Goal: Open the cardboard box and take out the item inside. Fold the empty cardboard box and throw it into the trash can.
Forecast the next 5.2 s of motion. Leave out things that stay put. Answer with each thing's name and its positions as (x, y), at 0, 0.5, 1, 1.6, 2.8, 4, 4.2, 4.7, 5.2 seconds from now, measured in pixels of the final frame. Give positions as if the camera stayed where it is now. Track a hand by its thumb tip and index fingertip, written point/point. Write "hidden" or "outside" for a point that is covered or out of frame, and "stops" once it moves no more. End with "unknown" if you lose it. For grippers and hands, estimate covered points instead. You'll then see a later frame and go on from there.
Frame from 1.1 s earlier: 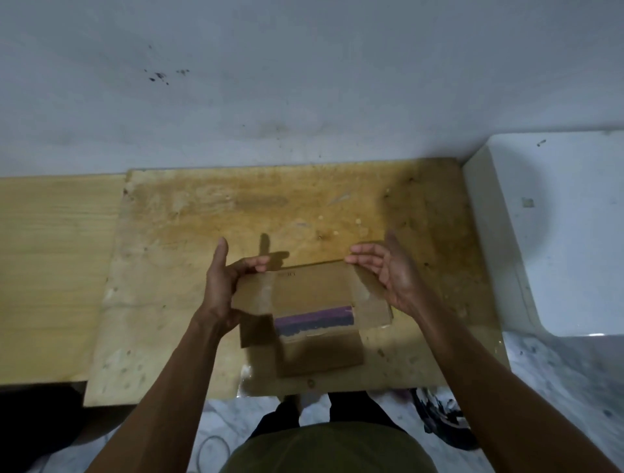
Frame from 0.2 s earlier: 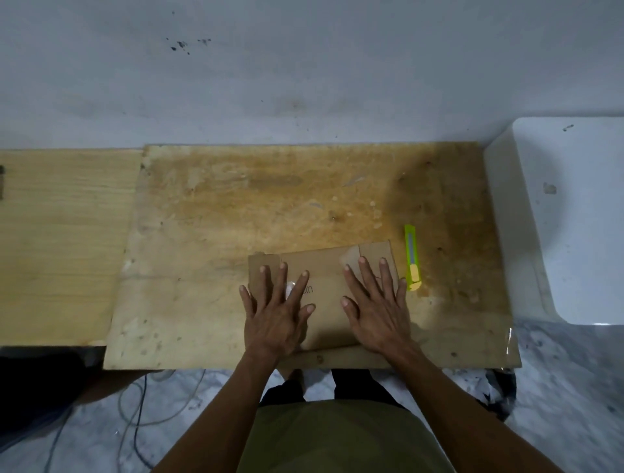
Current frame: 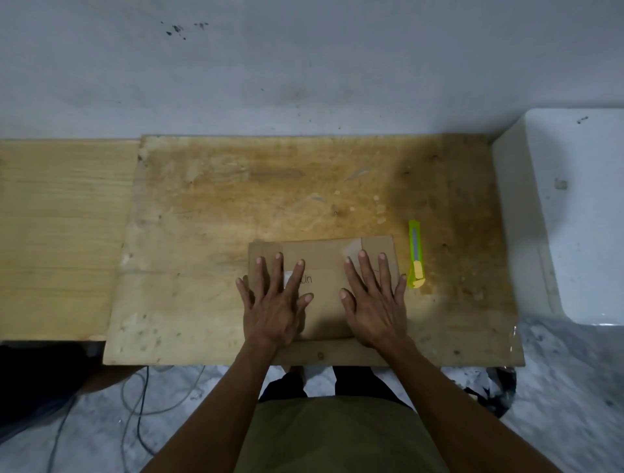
brown cardboard box: (324, 289) (321, 280) (321, 279) (321, 279) (317, 277) (318, 278) (319, 277) (311, 270) (310, 273)
left hand: (309, 294)/(298, 259) (308, 285)/(265, 244) (314, 284)/(278, 244) (302, 278)/(271, 243) (302, 273)/(295, 245) (305, 274)/(291, 248) (304, 273)/(292, 247) (298, 269)/(280, 244) (294, 263)/(274, 226)
right hand: (345, 289)/(353, 257) (339, 284)/(365, 251) (334, 282)/(357, 247) (339, 282)/(366, 240) (330, 274)/(343, 245) (330, 270)/(348, 251) (331, 271)/(346, 250) (330, 257)/(346, 231) (333, 258)/(357, 231)

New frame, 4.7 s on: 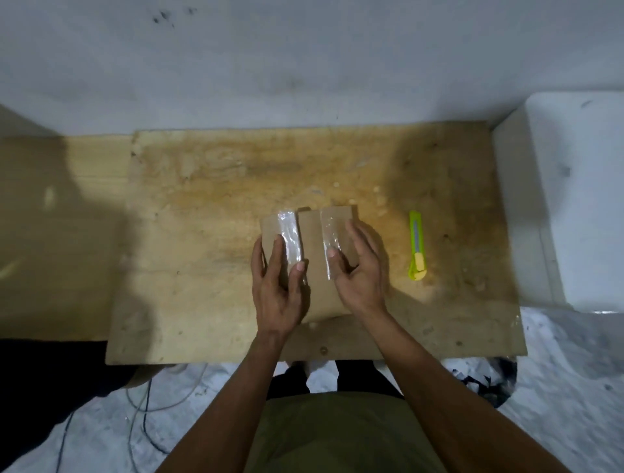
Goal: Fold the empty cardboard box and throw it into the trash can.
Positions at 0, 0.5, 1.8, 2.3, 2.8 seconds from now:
brown cardboard box: (312, 263) (312, 268) outside (501, 415) (480, 373)
left hand: (299, 263)/(280, 238) (295, 258)/(273, 220) outside/(551, 453) (493, 405)/(486, 390) (482, 360)/(469, 354)
right hand: (331, 250)/(347, 223) (335, 253)/(360, 224) outside (527, 428)/(522, 426) (503, 383)/(489, 386)

